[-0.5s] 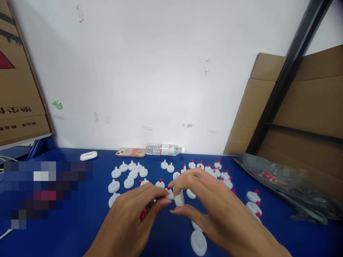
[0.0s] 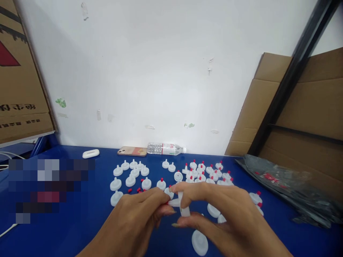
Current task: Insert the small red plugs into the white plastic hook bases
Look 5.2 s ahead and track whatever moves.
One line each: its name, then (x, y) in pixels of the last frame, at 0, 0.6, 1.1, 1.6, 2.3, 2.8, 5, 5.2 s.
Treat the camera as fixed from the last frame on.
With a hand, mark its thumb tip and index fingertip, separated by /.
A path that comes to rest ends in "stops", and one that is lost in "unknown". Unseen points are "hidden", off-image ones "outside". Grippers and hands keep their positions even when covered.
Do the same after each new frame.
white plastic hook base: (183, 204) (191, 214) (174, 225) (186, 220) stops
white plastic hook base: (201, 222) (201, 222) (201, 222) (201, 222) (184, 194) (182, 197) hidden (173, 223)
white plastic hook base: (200, 243) (200, 243) (200, 243) (200, 243) (200, 243) (200, 243) (200, 243) (194, 235)
small red plug: hidden hidden hidden hidden (173, 188) (175, 199) hidden (174, 215)
left hand: (167, 203)/(164, 218) (170, 214)/(168, 227) (164, 218)/(167, 222) (142, 215)/(151, 221) (158, 194)/(174, 191) (167, 197)/(177, 195) unknown
right hand: (179, 221)/(178, 209) (177, 234)/(174, 218) (204, 217)/(198, 193) (209, 225)/(191, 206) (182, 204)/(173, 173) (178, 208)/(165, 177) (214, 249)/(197, 225) (208, 246)/(197, 231)

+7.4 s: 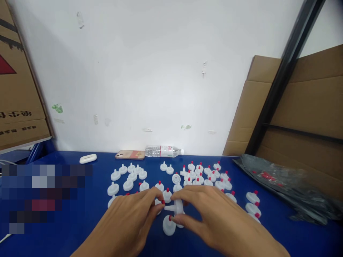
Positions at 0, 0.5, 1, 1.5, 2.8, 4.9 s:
small red plug: (163, 203) (163, 202) (163, 201) (161, 198) (162, 194) hidden
left hand: (158, 203)/(161, 208) (157, 201)/(162, 207) (159, 201)/(163, 206) (160, 202)/(161, 205) (156, 198)/(160, 200) unknown
right hand: (178, 222)/(170, 200) (178, 219)/(169, 200) (178, 218)/(169, 197) (176, 218)/(169, 196) (173, 215)/(168, 195) unknown

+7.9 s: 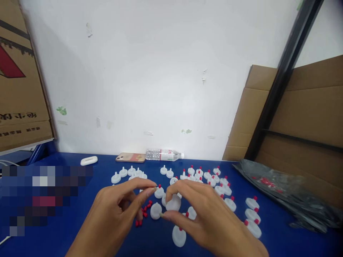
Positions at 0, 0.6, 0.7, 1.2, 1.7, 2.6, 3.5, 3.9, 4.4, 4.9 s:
white plastic hook base: (173, 203) (170, 198) (172, 194) (167, 201) (181, 193) (190, 203) hidden hidden hidden hidden
white plastic hook base: (178, 194) (178, 194) (178, 194) (178, 194) (178, 194) (178, 194) (177, 188) (170, 191) (169, 193) (164, 199)
small red plug: hidden hidden hidden hidden hidden hidden (147, 194) (156, 191) (158, 189) (156, 195)
left hand: (155, 189)/(156, 189) (162, 193)/(161, 195) (160, 191)/(161, 196) (161, 199)/(159, 227) (132, 219)/(142, 217) (130, 214)/(139, 219) (147, 195)/(153, 196) (155, 194)/(162, 190) (158, 191)/(163, 188) (157, 191)/(158, 190)
right hand: (167, 216)/(168, 205) (168, 208)/(171, 202) (168, 207)/(174, 202) (166, 213)/(173, 218) (176, 203)/(174, 194) (180, 205)/(178, 191) (170, 194)/(170, 188) (165, 201)/(167, 196) (166, 199)/(168, 204) (164, 207)/(169, 218)

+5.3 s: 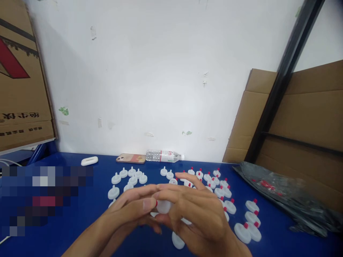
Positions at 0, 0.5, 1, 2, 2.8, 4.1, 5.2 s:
white plastic hook base: (163, 206) (160, 206) (171, 198) hidden (175, 199) stops
small red plug: (156, 203) hidden hidden hidden hidden (177, 193) (177, 193)
left hand: (157, 195)/(168, 190) (166, 211)/(175, 209) (154, 190)/(154, 182) (135, 223)/(140, 223) (134, 216)/(138, 224) (136, 215)/(142, 222) (133, 218)/(141, 225)
right hand: (164, 210)/(176, 230) (164, 210)/(172, 238) (173, 196)/(171, 211) (198, 215)/(175, 183) (192, 200)/(175, 195) (204, 215)/(188, 202) (194, 206)/(190, 207)

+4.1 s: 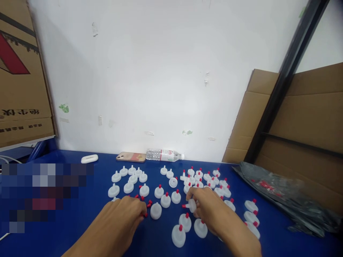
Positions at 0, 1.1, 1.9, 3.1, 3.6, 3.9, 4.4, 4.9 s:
white plastic hook base: (173, 182) (173, 182) (173, 183) (177, 184) (176, 185) (176, 186) (178, 188) (178, 188)
left hand: (136, 213)/(143, 221) (134, 216)/(141, 223) (134, 211)/(137, 221) (140, 198)/(145, 204) stops
right hand: (204, 214)/(188, 200) (194, 205)/(191, 205) (174, 177)/(176, 179) (180, 185)/(173, 187) (181, 184)/(173, 185) (183, 185)/(173, 188) (180, 189)/(174, 190) (182, 175)/(174, 176)

